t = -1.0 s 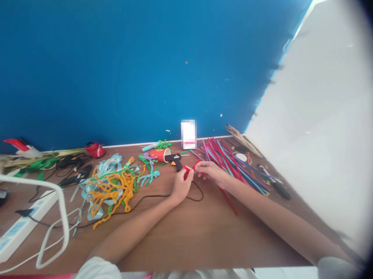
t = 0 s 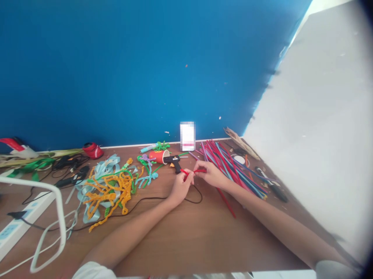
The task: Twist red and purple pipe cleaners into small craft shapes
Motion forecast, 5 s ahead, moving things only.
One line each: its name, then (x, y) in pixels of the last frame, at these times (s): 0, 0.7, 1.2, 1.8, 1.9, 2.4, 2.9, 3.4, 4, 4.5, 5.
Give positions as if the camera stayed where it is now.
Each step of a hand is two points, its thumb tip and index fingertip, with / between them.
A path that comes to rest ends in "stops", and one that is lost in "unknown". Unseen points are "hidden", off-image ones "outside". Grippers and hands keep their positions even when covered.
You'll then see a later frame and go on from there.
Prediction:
right hand: (195, 172)/(195, 174) (199, 175)/(204, 177) (196, 173)/(196, 178) (194, 172)/(195, 176) (194, 173)/(195, 176) (197, 176)/(197, 178) (193, 171)/(199, 177) (197, 179)/(200, 179) (199, 175)/(199, 176) (197, 171)/(196, 176) (196, 173)/(195, 176)

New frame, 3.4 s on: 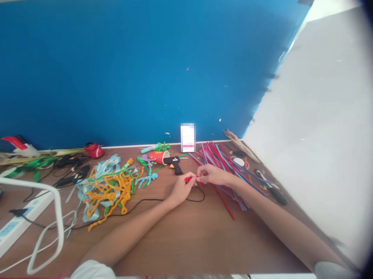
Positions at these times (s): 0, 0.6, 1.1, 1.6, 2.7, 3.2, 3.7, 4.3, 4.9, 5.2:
right hand: (196, 180)/(199, 180) (198, 176)/(199, 178) (197, 172)/(196, 177) (195, 174)/(194, 177) (197, 174)/(196, 179) (194, 173)/(192, 171) (195, 180)/(196, 180) (195, 180)/(198, 181) (193, 174)/(194, 177) (193, 173)/(195, 175)

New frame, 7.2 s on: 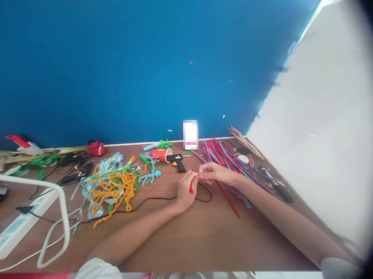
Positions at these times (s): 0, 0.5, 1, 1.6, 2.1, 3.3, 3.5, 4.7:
red pipe cleaner: (193, 181) (191, 179) (193, 177) (191, 173) (191, 174) (192, 176) stops
right hand: (200, 178)/(203, 179) (202, 175)/(203, 178) (198, 163)/(202, 178) (200, 160)/(201, 172) (197, 171)/(201, 176) (196, 169)/(199, 182) (197, 169)/(202, 177) (199, 186)/(205, 186)

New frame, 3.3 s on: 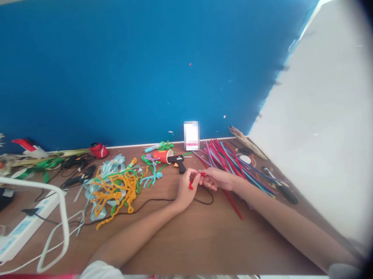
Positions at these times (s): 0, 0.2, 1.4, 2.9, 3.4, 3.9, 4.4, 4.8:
left hand: (199, 175)/(199, 176) (199, 174)/(200, 178) (199, 177)/(198, 184) (198, 174)/(199, 178) (197, 174)/(194, 182) (196, 173)/(197, 180) (200, 177)/(200, 183) (201, 178)/(199, 184)
right hand: (197, 170)/(200, 183) (197, 171)/(202, 179) (200, 187)/(206, 187) (198, 180)/(202, 180) (201, 180)/(203, 181) (203, 177)/(204, 177) (206, 180)/(201, 179) (203, 176)/(197, 171)

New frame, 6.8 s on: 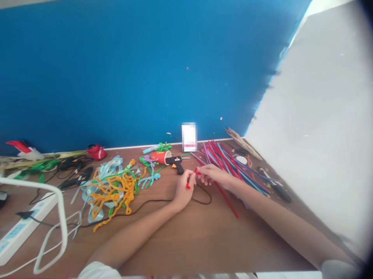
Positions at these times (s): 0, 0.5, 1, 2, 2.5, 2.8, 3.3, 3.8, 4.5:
right hand: (195, 168)/(200, 178) (196, 174)/(203, 179) (202, 182)/(208, 184) (195, 172)/(196, 176) (198, 179)/(201, 180) (203, 178)/(205, 180) (198, 177)/(201, 180) (196, 170)/(202, 179) (199, 176)/(200, 182)

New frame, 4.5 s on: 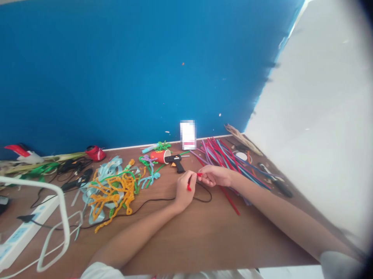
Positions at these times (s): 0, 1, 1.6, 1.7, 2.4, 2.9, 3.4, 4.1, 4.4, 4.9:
red pipe cleaner: (191, 178) (190, 176) (190, 178) (190, 178) (193, 186) (190, 181) stops
left hand: (195, 174)/(198, 180) (194, 173)/(198, 178) (195, 174)/(198, 178) (196, 174)/(198, 179) (203, 183)/(199, 191) (198, 175)/(197, 184) stops
right hand: (199, 175)/(200, 180) (196, 170)/(200, 177) (196, 174)/(204, 177) (196, 175)/(205, 177) (203, 189)/(213, 186) (201, 177)/(202, 180) (199, 180)/(204, 180) (198, 173)/(202, 178) (197, 173)/(201, 181) (197, 177)/(203, 182)

